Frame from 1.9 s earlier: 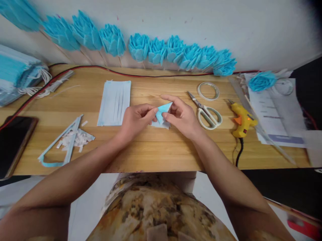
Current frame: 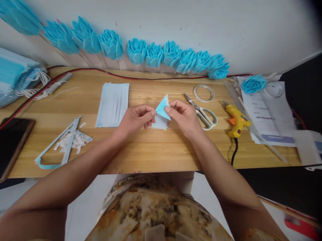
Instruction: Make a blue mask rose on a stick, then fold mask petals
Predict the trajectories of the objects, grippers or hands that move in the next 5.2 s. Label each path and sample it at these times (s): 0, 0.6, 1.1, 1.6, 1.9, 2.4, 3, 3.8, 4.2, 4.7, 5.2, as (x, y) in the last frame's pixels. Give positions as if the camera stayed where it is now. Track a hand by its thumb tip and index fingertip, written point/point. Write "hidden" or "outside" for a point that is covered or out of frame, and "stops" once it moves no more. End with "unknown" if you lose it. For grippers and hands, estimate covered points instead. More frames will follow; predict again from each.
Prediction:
folded blue mask piece: (163, 108) (160, 114) (158, 112) (161, 108) (160, 110) (158, 112) (160, 110) (160, 117) (158, 112) (154, 109) (155, 110)
small white tape strip: hidden hidden hidden hidden hidden hidden hidden hidden hidden (196, 98) (186, 102)
left hand: (158, 113)/(155, 119) (164, 118)/(154, 123) (162, 116)/(153, 121) (156, 110)/(152, 117) (161, 110)/(154, 117) (162, 114)/(153, 120) (154, 110)/(152, 117) (164, 119)/(154, 122) (162, 116)/(155, 119) (155, 111)/(151, 117) (156, 111)/(151, 117)
right hand: (162, 108)/(167, 112) (157, 113)/(161, 117) (157, 115)/(163, 120) (161, 110)/(167, 116) (160, 112)/(165, 117) (158, 112)/(163, 119) (161, 111)/(166, 117) (168, 101)/(166, 112) (156, 115)/(164, 121) (196, 99)/(193, 99) (194, 101)/(191, 102)

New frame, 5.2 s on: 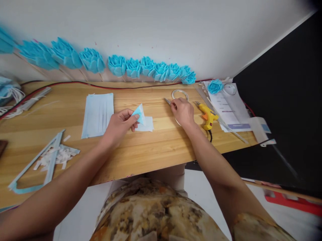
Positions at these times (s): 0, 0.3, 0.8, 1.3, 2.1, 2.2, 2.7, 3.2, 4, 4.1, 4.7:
small white tape strip: (165, 105) (159, 108) (147, 114) (153, 116) (144, 130) (144, 128) (146, 124) (148, 122) (153, 119) (152, 120) (150, 122)
right hand: (173, 104)/(171, 105) (174, 103)/(173, 104) (151, 115)/(146, 116) (154, 116)/(148, 104) (147, 130)/(138, 127) (146, 128)/(137, 124) (148, 124)/(138, 121) (148, 122)/(140, 121) (152, 120)/(142, 118) (152, 121)/(141, 117) (151, 123)/(139, 116)

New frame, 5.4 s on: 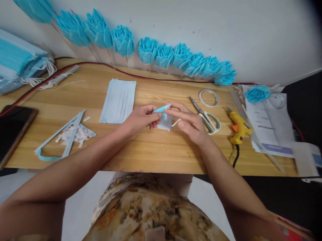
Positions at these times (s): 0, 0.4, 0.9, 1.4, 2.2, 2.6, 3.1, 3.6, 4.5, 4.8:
folded blue mask piece: (162, 109) (162, 115) (161, 114) (161, 113) (159, 105) stops
small white tape strip: (176, 123) (167, 129) (168, 130) (175, 119) (186, 99) (182, 104) (174, 113) (169, 117) stops
left hand: (164, 115)/(159, 118) (169, 117)/(160, 120) (165, 115)/(160, 117) (170, 110)/(162, 115) (164, 105)/(157, 110) (163, 104)/(157, 110) (162, 105)/(158, 110) (162, 104)/(158, 110) (163, 104)/(158, 109) (165, 105)/(158, 110)
right hand: (176, 124)/(164, 112) (168, 129)/(160, 113) (169, 130)/(166, 106) (165, 133)/(160, 108) (187, 100)/(170, 107) (181, 106)/(166, 112) (174, 114)/(162, 113) (170, 117)/(159, 112) stops

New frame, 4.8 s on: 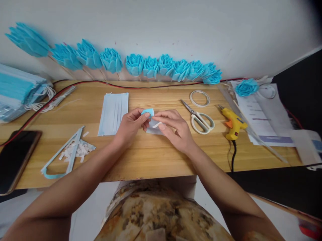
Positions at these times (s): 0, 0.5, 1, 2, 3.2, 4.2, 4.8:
small white tape strip: (157, 125) (158, 123) (163, 119) (164, 118) stops
right hand: (159, 126)/(149, 121) (160, 124)/(150, 121) (163, 121)/(153, 118) (164, 120)/(153, 117) (166, 117)/(156, 114) (165, 116)/(154, 116) (164, 117)/(154, 119)

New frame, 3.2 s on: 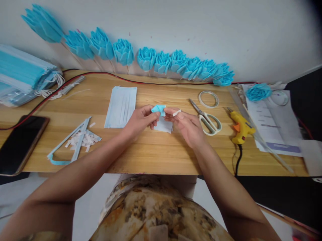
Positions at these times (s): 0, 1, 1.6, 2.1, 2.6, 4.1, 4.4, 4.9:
folded blue mask piece: (158, 110) (156, 110) (159, 112) (162, 109) (160, 110) (159, 115) stops
small white tape strip: (177, 113) (175, 113) (174, 114) (179, 111) (177, 112) (166, 113) (163, 116) (162, 115)
left hand: (162, 113)/(158, 118) (159, 111)/(156, 116) (159, 108)/(158, 112) (159, 105)/(157, 114) (163, 111)/(158, 115) (160, 116)/(156, 118) stops
right hand: (177, 114)/(166, 110) (175, 113)/(164, 112) (175, 114)/(164, 115) (180, 110)/(168, 112) (177, 112)/(165, 113) (171, 114)/(165, 114) (167, 116)/(161, 114) (166, 117)/(160, 116)

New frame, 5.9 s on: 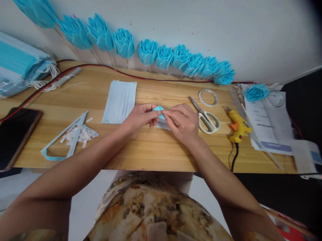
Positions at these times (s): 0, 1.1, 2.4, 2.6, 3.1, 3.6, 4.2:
folded blue mask piece: (159, 112) (166, 111) (165, 110) (165, 110) (168, 118) (168, 118) (166, 116)
small white tape strip: (162, 112) (167, 112) (165, 115) (166, 115) (169, 122) (169, 122) (165, 120)
left hand: (164, 113)/(160, 116) (166, 111)/(163, 114) (166, 115)/(159, 118) (165, 116)/(158, 119) (166, 122)/(159, 124) stops
right hand: (166, 115)/(160, 114) (165, 114)/(164, 100) (166, 114)/(163, 102) (170, 110)/(165, 102) (170, 108)/(165, 101) (173, 106)/(167, 100) (168, 112)/(165, 100)

